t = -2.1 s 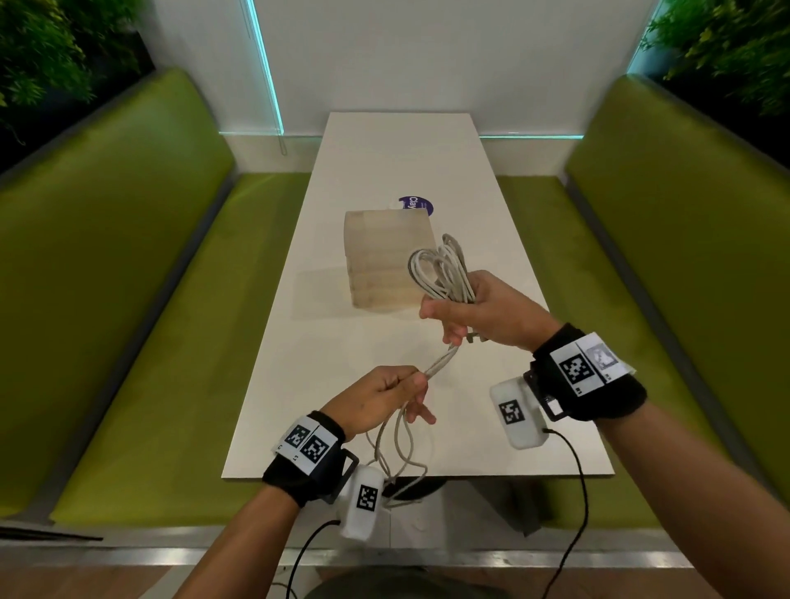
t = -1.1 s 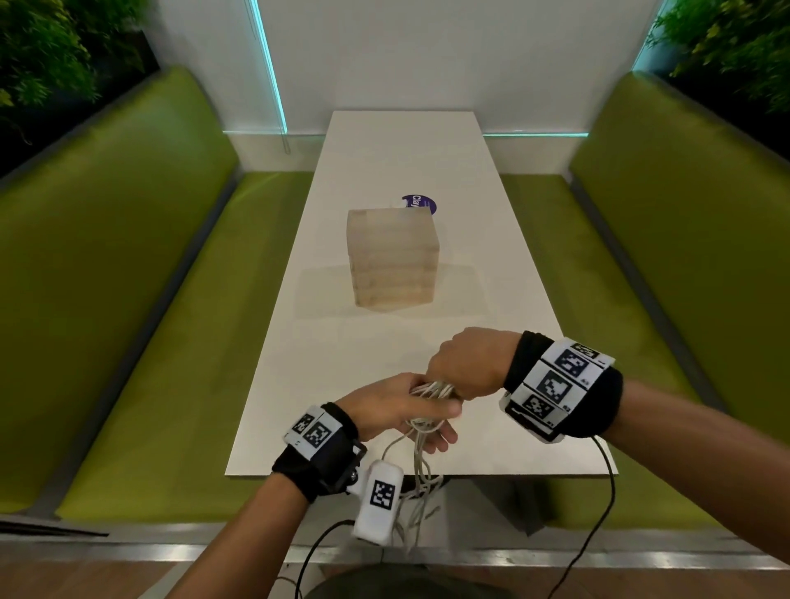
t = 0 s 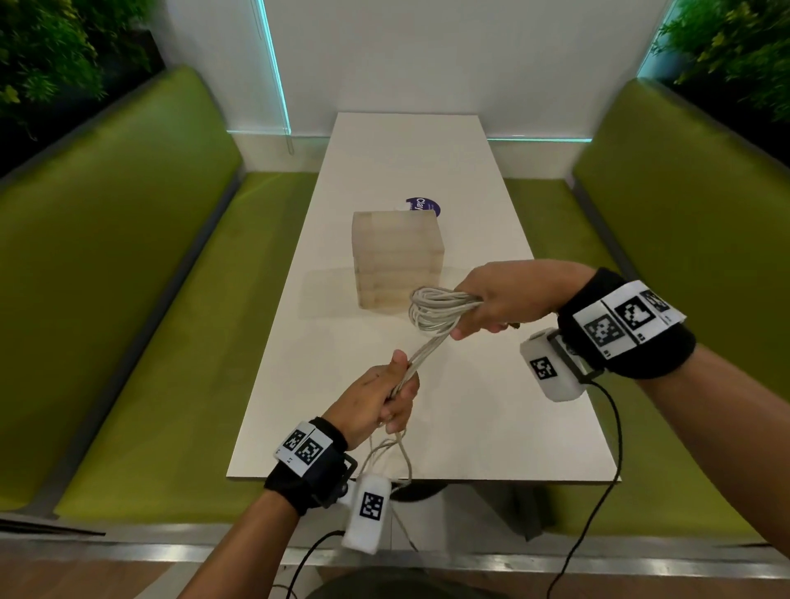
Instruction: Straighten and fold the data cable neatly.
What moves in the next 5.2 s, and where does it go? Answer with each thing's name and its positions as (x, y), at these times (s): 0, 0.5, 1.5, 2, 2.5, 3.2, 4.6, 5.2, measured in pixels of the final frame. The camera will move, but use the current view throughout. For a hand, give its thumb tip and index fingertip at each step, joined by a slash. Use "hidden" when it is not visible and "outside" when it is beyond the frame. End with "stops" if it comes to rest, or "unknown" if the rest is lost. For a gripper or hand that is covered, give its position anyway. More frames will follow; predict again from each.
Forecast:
white data cable bundle: (441, 311) (408, 313) (381, 352) (390, 345) (432, 285) (446, 269) (418, 395) (432, 345)
left hand: (400, 346)/(402, 395) (365, 316)/(392, 321) (395, 317)/(393, 322) (399, 316)/(397, 309) (407, 345)/(421, 372) (414, 360)/(416, 394) (441, 421)/(443, 404) (427, 379)/(439, 384)
right hand: (449, 330)/(475, 324) (402, 333)/(421, 343) (370, 380)/(371, 397) (374, 363)/(394, 388) (403, 293)/(409, 315) (416, 280)/(423, 297) (430, 421)/(435, 415) (445, 364)/(451, 358)

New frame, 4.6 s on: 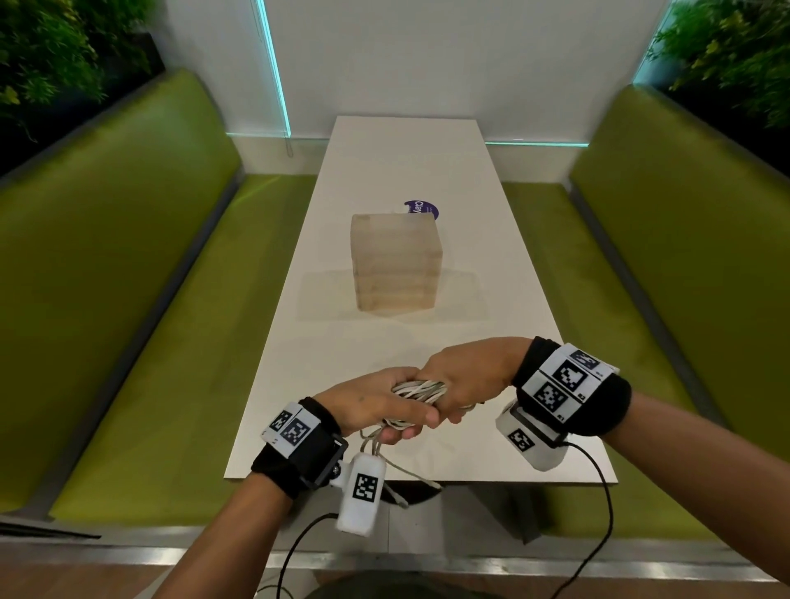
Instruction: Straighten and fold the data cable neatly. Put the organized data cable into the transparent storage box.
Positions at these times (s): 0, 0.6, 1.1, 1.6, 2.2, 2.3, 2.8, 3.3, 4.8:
white data cable bundle: (416, 395) (429, 346) (441, 302) (401, 326) (389, 353) (388, 355) (437, 305) (419, 341) (314, 311)
left hand: (438, 421)/(440, 405) (425, 379)/(437, 385) (406, 357)/(402, 381) (362, 317)/(386, 312) (398, 322)/(381, 303) (392, 326)/(390, 319) (415, 378)/(414, 363) (398, 347)/(400, 336) (323, 278)/(309, 275)
right hand: (428, 421)/(432, 416) (442, 365)/(448, 359) (450, 324)/(462, 323) (380, 349)/(392, 350) (382, 380)/(386, 383) (379, 386)/(382, 388) (416, 323)/(418, 336) (404, 372)/(407, 372) (361, 269)/(371, 237)

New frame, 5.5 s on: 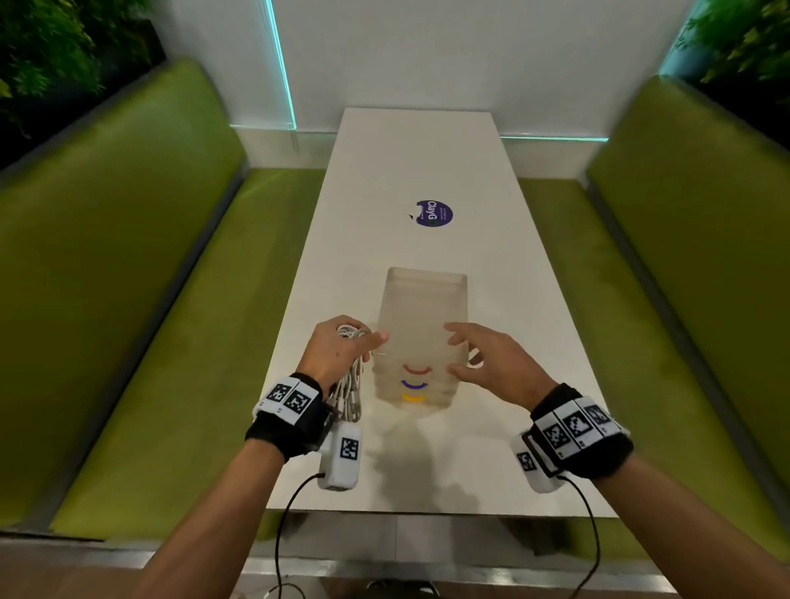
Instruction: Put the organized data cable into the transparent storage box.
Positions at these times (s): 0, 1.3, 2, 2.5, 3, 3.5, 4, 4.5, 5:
white data cable bundle: (349, 374) (364, 391) (412, 419) (429, 422) (417, 420) (414, 424) (419, 431) stops
clear drawer with yellow handle: (416, 387) (426, 448) (431, 474) (431, 474) (431, 474) (431, 474) (431, 474) (431, 474) (428, 450)
left hand: (386, 330)/(370, 335) (400, 352)/(390, 353) (432, 373)/(423, 383) (427, 382)/(440, 365) (413, 369)/(427, 347) (413, 366)/(426, 346) (416, 368)/(426, 347) (409, 368)/(427, 348) (401, 370)/(425, 350)
right hand: (449, 367)/(444, 326) (429, 488)/(435, 495) (390, 443)/(385, 392) (408, 434)/(410, 415) (445, 444)/(441, 430) (395, 449)/(441, 404) (408, 543)/(430, 454) (433, 495)/(408, 449) (451, 479)/(427, 456)

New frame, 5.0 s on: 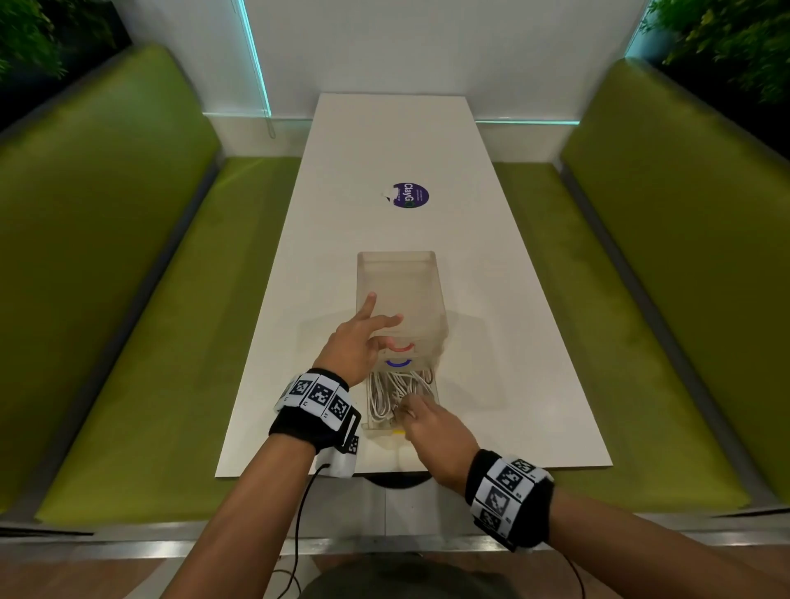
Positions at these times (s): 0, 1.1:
clear drawer with yellow handle: (400, 400) (403, 371)
right hand: (428, 437)/(405, 418) (414, 401)/(398, 389)

